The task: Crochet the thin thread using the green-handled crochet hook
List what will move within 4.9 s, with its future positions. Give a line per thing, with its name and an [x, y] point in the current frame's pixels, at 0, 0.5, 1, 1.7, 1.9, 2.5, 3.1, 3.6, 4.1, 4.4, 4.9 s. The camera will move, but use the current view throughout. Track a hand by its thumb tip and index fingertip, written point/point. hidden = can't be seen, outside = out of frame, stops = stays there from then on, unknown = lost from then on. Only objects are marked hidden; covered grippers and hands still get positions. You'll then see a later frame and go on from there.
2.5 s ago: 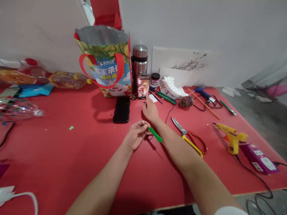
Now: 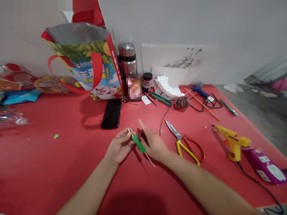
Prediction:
green-handled crochet hook: [139, 144] [139, 144] [139, 144] [139, 144] [139, 144] [145, 143] [153, 147] [154, 151] [157, 148] [159, 150] [163, 147]
thin thread with small crocheted piece: [133, 136] [133, 136] [133, 135] [133, 135] [133, 135] [135, 136] [139, 141] [144, 140] [141, 141] [141, 142] [144, 143]
left hand: [133, 134]/[132, 131] [134, 133]/[133, 132] [133, 134]/[133, 132] [133, 134]/[133, 131] [134, 133]/[132, 131] [136, 134]/[133, 133] [138, 139]/[140, 137] [144, 142]/[142, 139] [143, 142]/[141, 139] [142, 143]/[141, 140] [145, 145]/[143, 142]
right hand: [140, 137]/[138, 120] [140, 137]/[138, 120] [140, 138]/[138, 120] [140, 138]/[138, 120] [139, 140]/[137, 120] [141, 144]/[135, 132] [148, 144]/[140, 136] [150, 149]/[144, 139] [154, 146]/[146, 139] [154, 150]/[149, 145] [156, 146]/[151, 142]

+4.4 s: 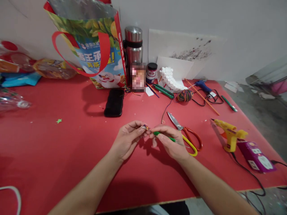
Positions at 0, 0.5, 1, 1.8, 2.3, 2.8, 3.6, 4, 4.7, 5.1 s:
left hand: [147, 128]/[145, 126] [150, 131]/[148, 129] [151, 132]/[148, 130] [150, 130]/[150, 134] [150, 130]/[149, 129] stops

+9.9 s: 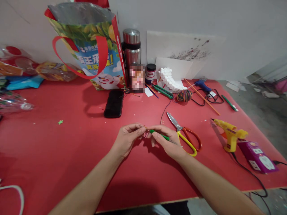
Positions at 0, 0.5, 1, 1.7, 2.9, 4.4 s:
right hand: [152, 133]/[148, 129] [152, 133]/[148, 129] [152, 133]/[147, 129] [152, 133]/[147, 129] [152, 135]/[148, 129] [150, 139]/[146, 128]

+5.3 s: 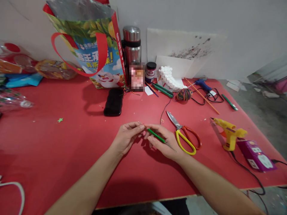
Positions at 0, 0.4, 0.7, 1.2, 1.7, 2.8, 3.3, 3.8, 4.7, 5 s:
green-handled crochet hook: [157, 136] [156, 136] [156, 136] [156, 135] [156, 136] [156, 136] [159, 136] [159, 131] [165, 129] [164, 129]
thin thread with small crocheted piece: [144, 130] [144, 130] [144, 130] [144, 130] [144, 130] [144, 130] [145, 130] [147, 129] [150, 130] [151, 129]
left hand: [146, 126]/[144, 129] [146, 127]/[143, 130] [145, 126]/[143, 129] [145, 127]/[143, 129] [145, 127]/[143, 130] [145, 127]/[143, 129] [147, 129]/[145, 129] [148, 130]/[147, 129] [150, 132]/[151, 131] [149, 131]/[152, 132]
right hand: [148, 138]/[145, 127] [148, 138]/[145, 127] [148, 138]/[144, 127] [148, 138]/[145, 127] [148, 138]/[144, 127] [148, 139]/[144, 127] [152, 134]/[147, 126] [157, 127]/[150, 129] [160, 129]/[157, 126] [161, 125]/[156, 127]

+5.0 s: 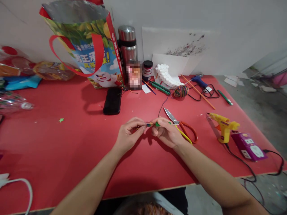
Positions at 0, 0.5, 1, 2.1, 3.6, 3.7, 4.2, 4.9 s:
green-handled crochet hook: [161, 124] [167, 121] [165, 125] [163, 125] [160, 126] stops
thin thread with small crocheted piece: [148, 125] [151, 117] [148, 121] [147, 122] [143, 121] [143, 121] [144, 123] [145, 123]
left hand: [147, 126]/[149, 128] [147, 120]/[145, 121] [146, 123]/[146, 122] [150, 124]/[148, 125] [146, 125]/[145, 126] [146, 125]/[143, 128] [147, 125]/[143, 124] [147, 125]/[144, 123]
right hand: [157, 120]/[153, 123] [162, 116]/[158, 116] [155, 120]/[151, 120] [154, 122]/[150, 120] [152, 124]/[148, 123] [152, 124]/[148, 124] [152, 123]/[148, 123] [155, 122]/[151, 122]

